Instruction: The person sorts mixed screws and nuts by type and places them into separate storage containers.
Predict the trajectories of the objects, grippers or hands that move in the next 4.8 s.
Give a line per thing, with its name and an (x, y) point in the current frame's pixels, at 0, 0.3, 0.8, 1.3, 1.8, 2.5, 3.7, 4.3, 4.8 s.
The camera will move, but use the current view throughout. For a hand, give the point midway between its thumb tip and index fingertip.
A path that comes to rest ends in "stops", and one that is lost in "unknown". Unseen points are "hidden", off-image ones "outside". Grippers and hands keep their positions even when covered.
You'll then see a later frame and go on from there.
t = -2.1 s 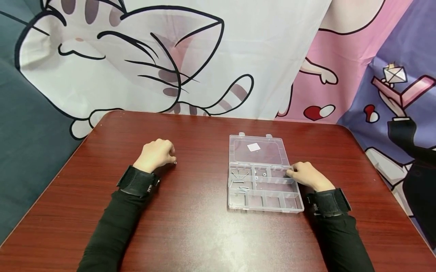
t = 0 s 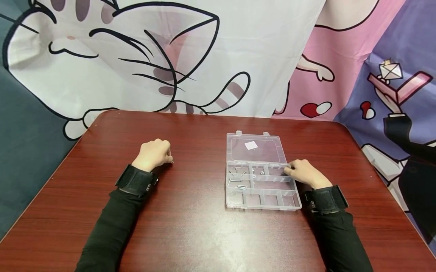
left hand: (165, 160) (171, 156) (187, 156) (200, 157) (208, 157) (224, 163) (248, 172) (251, 174) (251, 174)

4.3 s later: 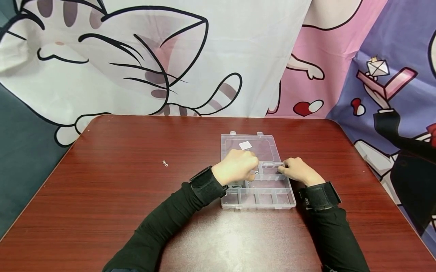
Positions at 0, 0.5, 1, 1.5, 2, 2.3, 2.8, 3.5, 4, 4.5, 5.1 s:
left hand: (245, 174) (245, 174) (227, 169) (208, 162) (190, 160) (179, 160) (163, 160) (157, 161) (157, 161) (153, 163) (153, 162)

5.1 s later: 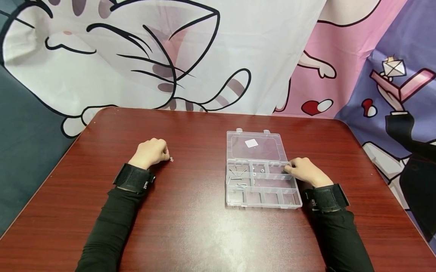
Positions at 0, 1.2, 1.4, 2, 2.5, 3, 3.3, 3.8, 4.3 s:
small silver nut: (170, 157) hidden hidden hidden hidden hidden hidden hidden (257, 185)
left hand: (159, 157) (189, 155) (197, 155) (216, 156) (228, 161) (242, 168) (250, 173) stops

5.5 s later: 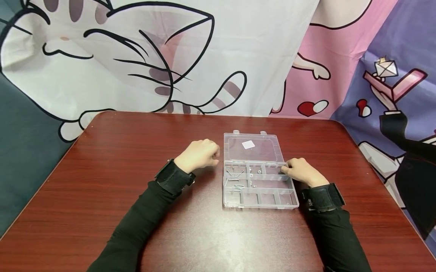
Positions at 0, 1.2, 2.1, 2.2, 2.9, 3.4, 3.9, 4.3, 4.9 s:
left hand: (210, 159) (167, 159) (162, 162) (161, 162) (163, 163) (162, 162) (166, 160) (176, 156) (195, 152)

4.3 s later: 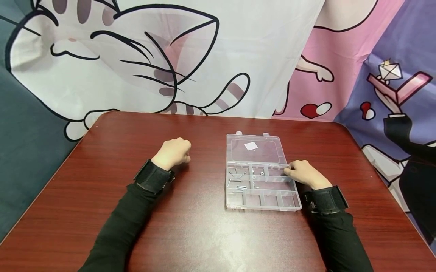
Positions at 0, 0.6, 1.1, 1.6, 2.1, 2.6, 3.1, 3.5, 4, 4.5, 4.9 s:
left hand: (180, 157) (198, 152) (221, 156) (240, 162) (256, 171) (255, 171) (253, 171) (239, 166) (224, 160) (208, 155) (193, 154)

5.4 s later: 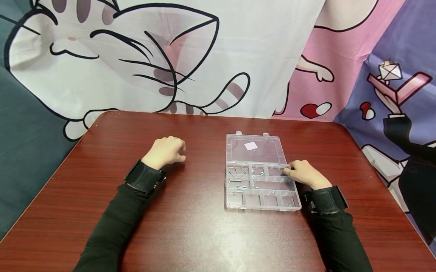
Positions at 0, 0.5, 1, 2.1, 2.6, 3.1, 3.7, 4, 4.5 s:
left hand: (178, 154) (165, 157) (166, 160) (166, 160) (168, 158) (177, 158) (191, 155) (204, 158) (222, 163)

